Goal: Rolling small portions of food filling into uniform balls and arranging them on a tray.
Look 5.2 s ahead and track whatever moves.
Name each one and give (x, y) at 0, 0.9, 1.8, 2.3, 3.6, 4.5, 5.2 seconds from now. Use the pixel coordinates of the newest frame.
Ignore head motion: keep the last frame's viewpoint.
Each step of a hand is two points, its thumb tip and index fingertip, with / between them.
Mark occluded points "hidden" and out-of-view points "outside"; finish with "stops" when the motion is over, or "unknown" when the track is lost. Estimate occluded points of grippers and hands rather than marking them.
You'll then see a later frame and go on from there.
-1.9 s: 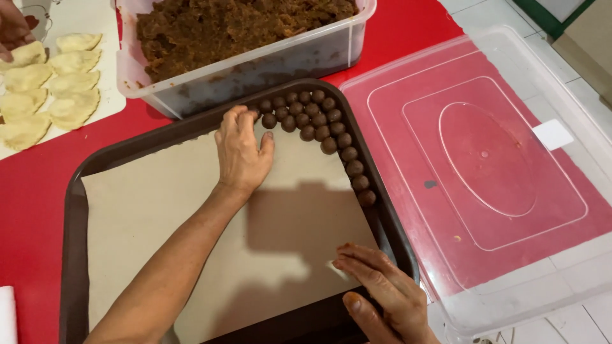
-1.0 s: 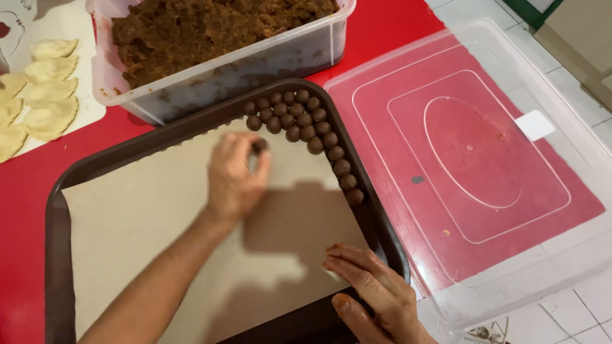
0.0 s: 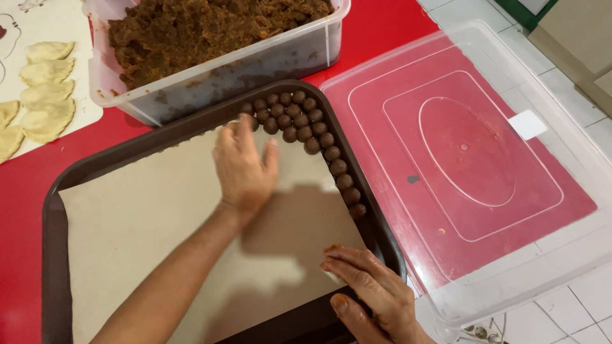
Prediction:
brown filling ball: (252, 123) (253, 131) (370, 228) stops
brown filling ball: (271, 125) (271, 125) (271, 125) (271, 125) (271, 125) (273, 140) (336, 208)
left hand: (275, 142)/(256, 120) (260, 137)/(247, 134) (366, 241)/(365, 212) (251, 133)/(248, 103) (376, 259)/(394, 231) (278, 148)/(275, 132) (384, 260)/(395, 257)
right hand: (339, 294)/(326, 263) (320, 327)/(318, 292) (328, 332)/(324, 295) (325, 323)/(323, 294) outside/(334, 314) outside/(333, 309) outside/(339, 333)

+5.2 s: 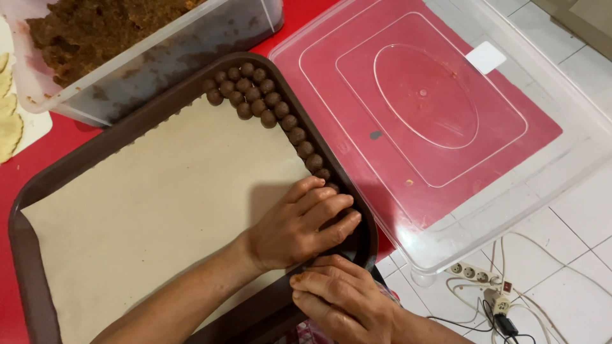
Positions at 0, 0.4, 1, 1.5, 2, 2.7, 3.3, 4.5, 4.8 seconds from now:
brown filling ball: (299, 179) (351, 221) stops
brown filling ball: (214, 97) (214, 97) (218, 103) (226, 112) (354, 248) (360, 239) stops
left hand: (344, 220)/(356, 215) (324, 217)/(327, 180) (227, 116)/(214, 103) (227, 114)/(220, 108) (338, 259)/(347, 256) (353, 258)/(354, 223) (242, 135)/(243, 108) (345, 256)/(357, 254) (330, 270)/(352, 255)
right hand: (314, 321)/(294, 297) (306, 312)/(291, 292) (293, 322)/(280, 301) outside/(263, 321) outside/(261, 335) outside/(274, 337) outside/(272, 337) outside (317, 325)/(323, 317)

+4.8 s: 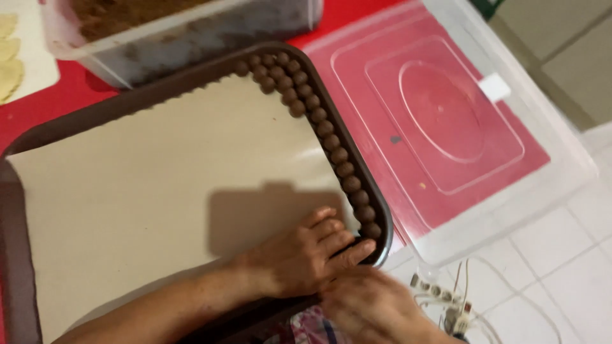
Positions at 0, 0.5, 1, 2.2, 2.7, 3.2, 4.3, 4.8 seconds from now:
brown filling ball: hidden hidden hidden outside outside outside (70, 267) (60, 281)
left hand: (348, 256)/(369, 244) (219, 265)/(217, 243) (146, 247)/(128, 230) (94, 215)/(120, 194) outside/(39, 196) outside outside/(35, 208) outside/(26, 220)
right hand: (324, 310)/(330, 304) (248, 24)/(230, 11) (115, 35)/outside outside outside outside outside (47, 325)/(35, 328)

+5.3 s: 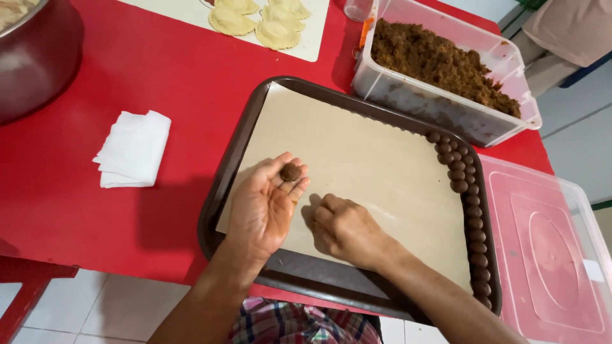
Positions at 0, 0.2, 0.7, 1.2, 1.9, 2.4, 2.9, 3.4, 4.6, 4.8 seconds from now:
brown filling ball: (290, 172) (296, 172) (303, 202) (300, 183) (295, 192) (319, 198) (330, 202) (328, 204) (327, 210) (320, 207)
left hand: (275, 163)/(289, 155) (293, 175)/(296, 153) (302, 176)/(305, 168) (273, 168)/(306, 162) (287, 178)/(303, 176) (316, 202)/(319, 183) (326, 208)/(325, 188) (323, 205)/(328, 191) (328, 204)/(331, 214) (323, 203)/(324, 208)
right hand: (318, 227)/(317, 222) (320, 212)/(318, 213) (322, 195)/(321, 191) (318, 206)/(316, 205) (344, 205)/(341, 207) (344, 203)/(338, 202) (337, 207)/(335, 200) (340, 214)/(335, 200) (334, 212)/(329, 210) (339, 209)/(333, 206)

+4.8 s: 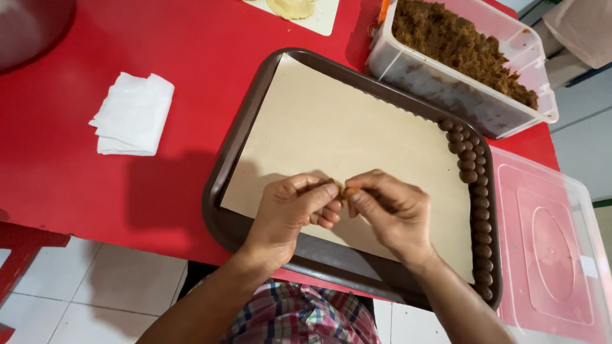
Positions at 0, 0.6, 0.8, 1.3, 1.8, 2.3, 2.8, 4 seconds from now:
brown filling ball: (332, 188) (272, 179) (268, 182) (270, 180) hidden hidden hidden hidden
left hand: (336, 184)/(335, 190) (262, 152)/(287, 155) (260, 158)/(281, 159) (254, 151)/(289, 142) (285, 148)/(318, 125) (321, 154)/(358, 158) (336, 258)/(299, 175) (352, 161)/(398, 147)
right hand: (352, 191)/(346, 187) (329, 208)/(319, 201) (426, 84)/(419, 75) (422, 70)/(431, 62) (284, 234)/(254, 166) (339, 175)/(328, 108) (361, 192)/(350, 124) (323, 214)/(310, 144)

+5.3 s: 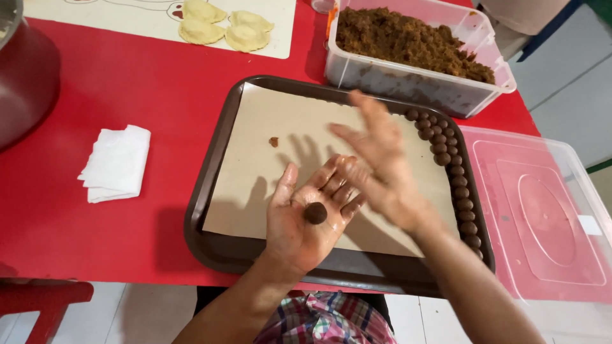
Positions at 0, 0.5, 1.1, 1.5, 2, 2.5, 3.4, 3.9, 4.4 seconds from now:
brown filling ball: (315, 213) (320, 213) (324, 212) hidden hidden hidden hidden (346, 216) (427, 170)
left hand: (293, 165)/(337, 161) (305, 161)/(348, 151) (301, 157)/(341, 152) (289, 182)/(300, 145) (282, 223)/(261, 191) (302, 167)/(326, 150) (294, 155)/(335, 144) (335, 182)/(359, 204) (428, 139)/(414, 157)
right hand: (341, 167)/(343, 115) (328, 194)/(303, 184) (329, 197)/(305, 147) (289, 193)/(275, 137) (322, 216)/(295, 144) (283, 215)/(272, 155) (299, 247)/(270, 186) (404, 224)/(411, 176) (488, 246)/(455, 214)

